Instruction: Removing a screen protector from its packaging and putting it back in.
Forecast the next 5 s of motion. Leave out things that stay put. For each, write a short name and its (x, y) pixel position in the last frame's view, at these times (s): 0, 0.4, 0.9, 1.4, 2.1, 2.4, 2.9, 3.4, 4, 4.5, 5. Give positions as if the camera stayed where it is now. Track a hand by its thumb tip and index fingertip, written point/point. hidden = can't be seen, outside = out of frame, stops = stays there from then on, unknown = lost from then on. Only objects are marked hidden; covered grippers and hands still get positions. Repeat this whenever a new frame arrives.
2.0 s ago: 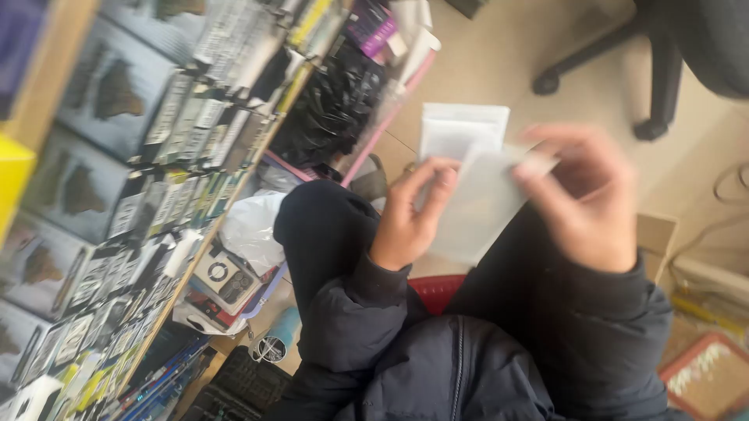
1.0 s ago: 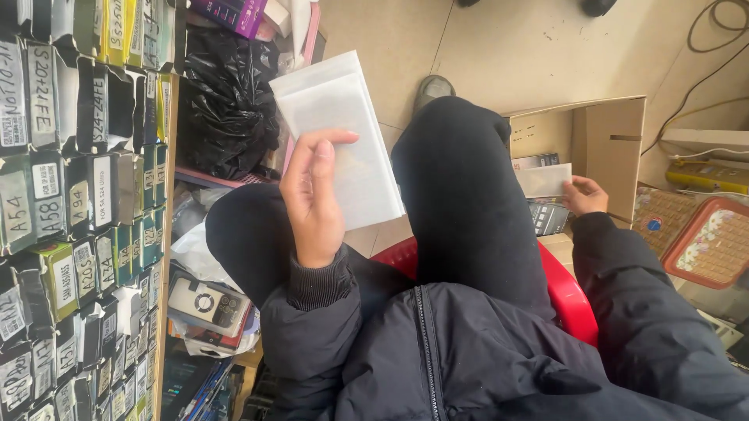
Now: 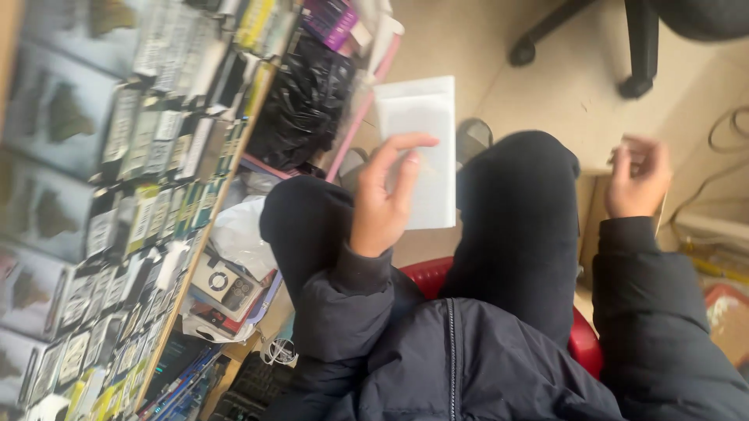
stack of white sleeved screen protectors: (419, 152) (394, 142) (373, 121) (381, 122) (374, 129) (356, 128) (375, 124) (371, 124) (357, 120) (349, 118) (331, 119)
white translucent sleeve: hidden (412, 155) (412, 144) (413, 168) (416, 168) (400, 158) (416, 172) (415, 174) (402, 174) (400, 176) (387, 179)
black screen protector with gold logo: hidden hidden hidden hidden (470, 64) (536, 46) (442, 96) (427, 100) (427, 92) (418, 91) (401, 90)
left hand: (412, 154)/(434, 144) (409, 152)/(408, 131) (406, 157)/(405, 146) (405, 159)/(406, 163) (395, 165)/(380, 189) (378, 154)/(380, 177) (393, 162)/(401, 147) (387, 160)/(400, 149) (376, 154)/(392, 142) (371, 157)/(384, 146) (359, 151)/(358, 186)
right hand: (625, 149)/(626, 142) (443, 80)/(442, 56) (454, 74)/(447, 73) (442, 108)/(440, 127) (485, 64)/(511, 114) (578, 33)/(558, 2) (466, 71)/outside (463, 81)/(462, 12) (396, 167)/(369, 146) (408, 149)/(386, 124) (431, 108)/(425, 44)

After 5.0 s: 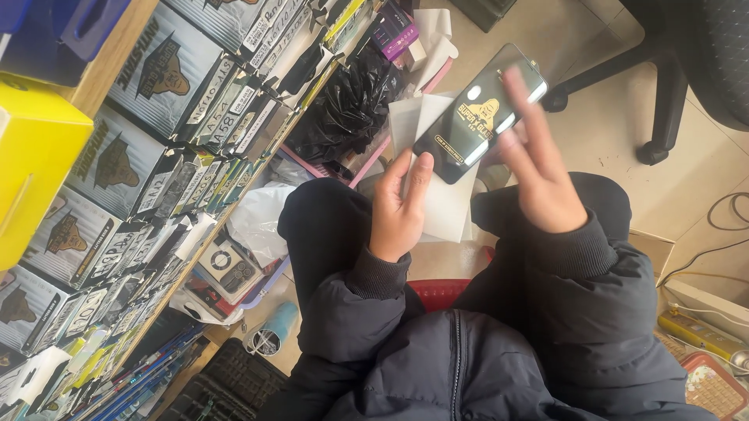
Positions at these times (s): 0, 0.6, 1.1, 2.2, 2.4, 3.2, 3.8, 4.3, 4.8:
black screen protector with gold logo: (480, 113) (474, 106) (474, 103) (487, 117) (491, 124) (488, 124) (484, 118) (473, 112) (466, 108)
left hand: (426, 160)/(414, 192) (414, 167)/(428, 160) (412, 165)/(427, 159) (429, 160)/(421, 188) (437, 163)/(427, 191) (433, 163)/(420, 193) (428, 160)/(420, 188) (414, 164)/(429, 168) (404, 164)/(421, 164)
right hand: (505, 135)/(510, 78) (473, 165)/(439, 156) (460, 186)/(434, 181) (473, 168)/(452, 132) (516, 127)/(546, 61) (502, 133)/(519, 75) (465, 182)/(442, 141) (456, 179)/(429, 157) (470, 161)/(453, 126)

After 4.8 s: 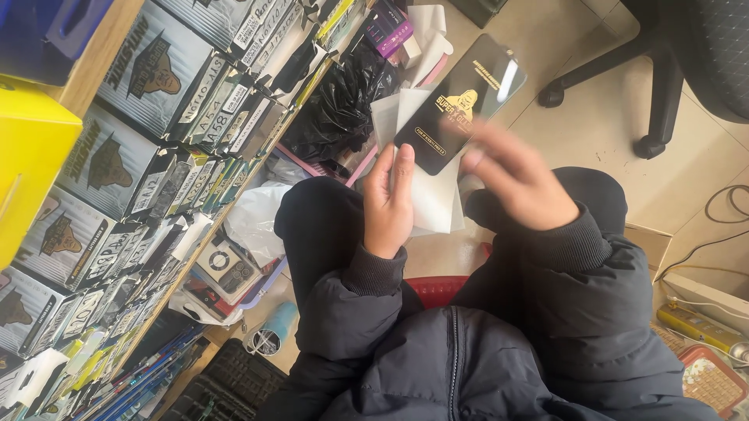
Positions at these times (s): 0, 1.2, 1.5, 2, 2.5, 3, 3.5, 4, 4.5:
stack of white sleeved screen protectors: (387, 120) (390, 120) (395, 121) (403, 122) (410, 123) (396, 123) stops
black screen protector with gold logo: (460, 104) (465, 107) (468, 110) (475, 117) (482, 123) (470, 114) stops
left hand: (399, 161)/(417, 160) (408, 152)/(411, 179) (411, 153)/(411, 181) (418, 155)/(410, 185) (421, 158)/(427, 180) (411, 154)/(420, 177) (406, 152)/(401, 183) (407, 152)/(402, 183) (410, 153)/(408, 182)
right hand: (464, 157)/(447, 122) (452, 193)/(424, 159) (482, 141)/(507, 67) (461, 173)/(448, 128) (448, 186)/(422, 145) (449, 188)/(421, 149) (454, 174)/(432, 139) (487, 137)/(493, 78) (475, 150)/(481, 85)

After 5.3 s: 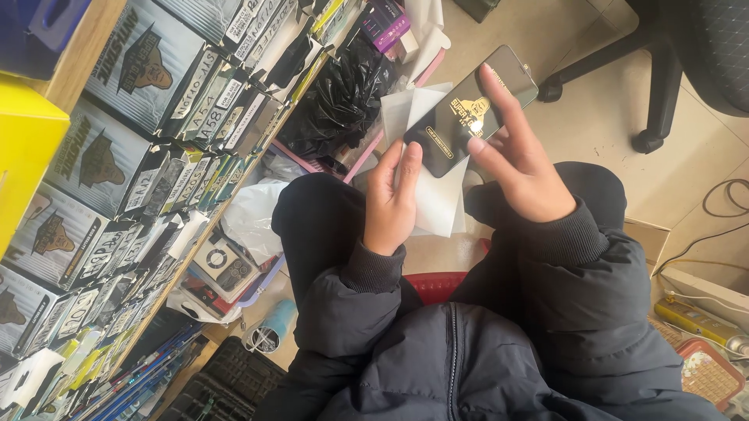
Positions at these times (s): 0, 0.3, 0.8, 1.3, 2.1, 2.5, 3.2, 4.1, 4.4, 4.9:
stack of white sleeved screen protectors: (398, 118) (399, 118) (399, 119) (422, 130) (431, 133) (433, 133) (443, 129) stops
white translucent sleeve: (438, 185) (438, 186) (439, 185) (452, 186) (453, 189) (451, 195) (459, 199) stops
black screen protector with gold logo: (470, 111) (471, 114) (472, 113) (500, 111) (508, 117) (506, 127) (565, 92) (565, 92) (545, 100) (574, 90)
left hand: (413, 149)/(409, 181) (414, 149)/(412, 179) (414, 150)/(410, 178) (436, 164)/(446, 150) (440, 159)/(429, 187) (438, 159)/(441, 180) (454, 169)/(459, 176) stops
right hand: (468, 146)/(476, 80) (470, 143)/(469, 87) (507, 112)/(526, 53) (534, 94)/(522, 82) (539, 99)/(526, 75) (533, 104)/(520, 73) (609, 81)/(623, 44) (606, 86)/(624, 44) (585, 88)/(595, 53) (619, 84)/(634, 51)

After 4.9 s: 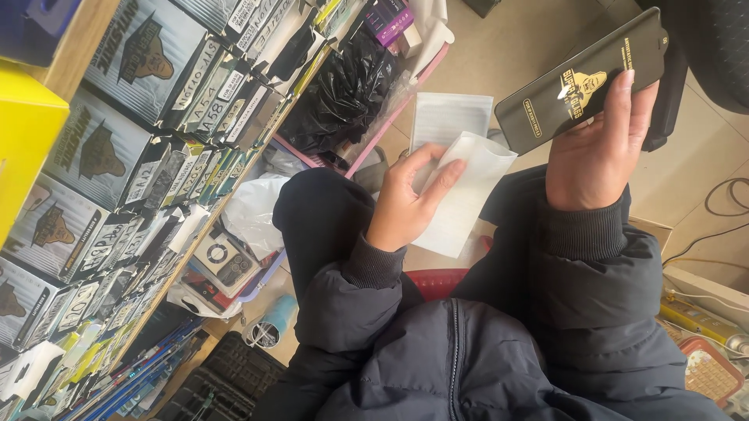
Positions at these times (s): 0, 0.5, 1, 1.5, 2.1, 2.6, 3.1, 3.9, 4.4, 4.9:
stack of white sleeved screen protectors: (445, 122) (444, 123) (442, 122) (433, 118) (467, 166) (473, 170) (466, 166) (444, 163) (440, 170) (411, 129)
white translucent sleeve: (465, 193) (464, 193) (463, 193) (452, 189) (655, 156) (575, 285) (555, 264) hidden hidden hidden
black screen protector with gold logo: (579, 84) (557, 87) (509, 110) hidden hidden hidden hidden hidden hidden hidden
left hand: (459, 165)/(459, 169) (455, 162)/(459, 169) (457, 163)/(442, 182) (439, 157)/(446, 158) (447, 155)/(476, 159) (459, 160)/(480, 164) (454, 157)/(473, 161) (436, 154)/(459, 153) (428, 162)/(456, 160) (448, 165)/(441, 133)
right hand: (625, 79)/(641, 45) (602, 83)/(624, 39) (529, 98)/(563, 48) (469, 153)/(468, 143) (689, 164)/(694, 155) (593, 296)/(595, 293) (563, 277)/(564, 273) unknown

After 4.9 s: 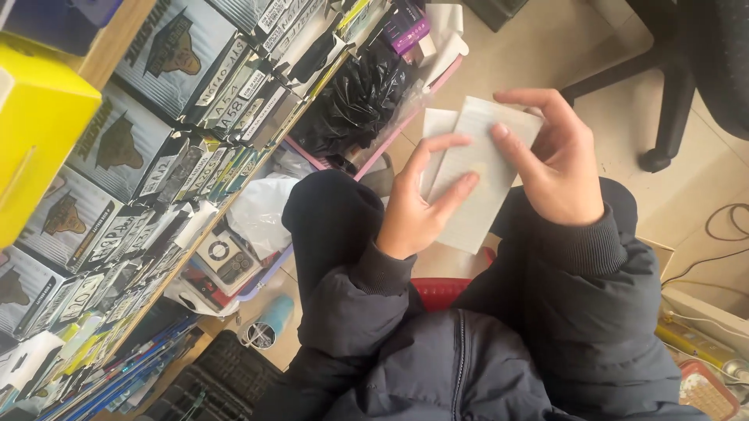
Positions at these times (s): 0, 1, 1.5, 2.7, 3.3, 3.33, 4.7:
stack of white sleeved screen protectors: (438, 138) (446, 139) (454, 142) (458, 145) (435, 136) (430, 133) (427, 132)
white translucent sleeve: (482, 173) (489, 166) (501, 167) (483, 191) (469, 185) (467, 185) (463, 184)
black screen protector with gold logo: hidden hidden (540, 96) (553, 116) (528, 104) (522, 99) (519, 100)
left hand: (473, 175)/(467, 143) (472, 175)/(472, 178) (480, 177)/(457, 193) (471, 176)/(468, 191) (460, 166)/(462, 176) (457, 164)/(457, 174) (452, 164)/(446, 180)
right hand: (497, 126)/(499, 102) (543, 108)/(540, 133) (568, 98)/(567, 112) (600, 84)/(603, 63) (516, 120)/(519, 68) (504, 134)/(496, 89) (511, 125)/(517, 78)

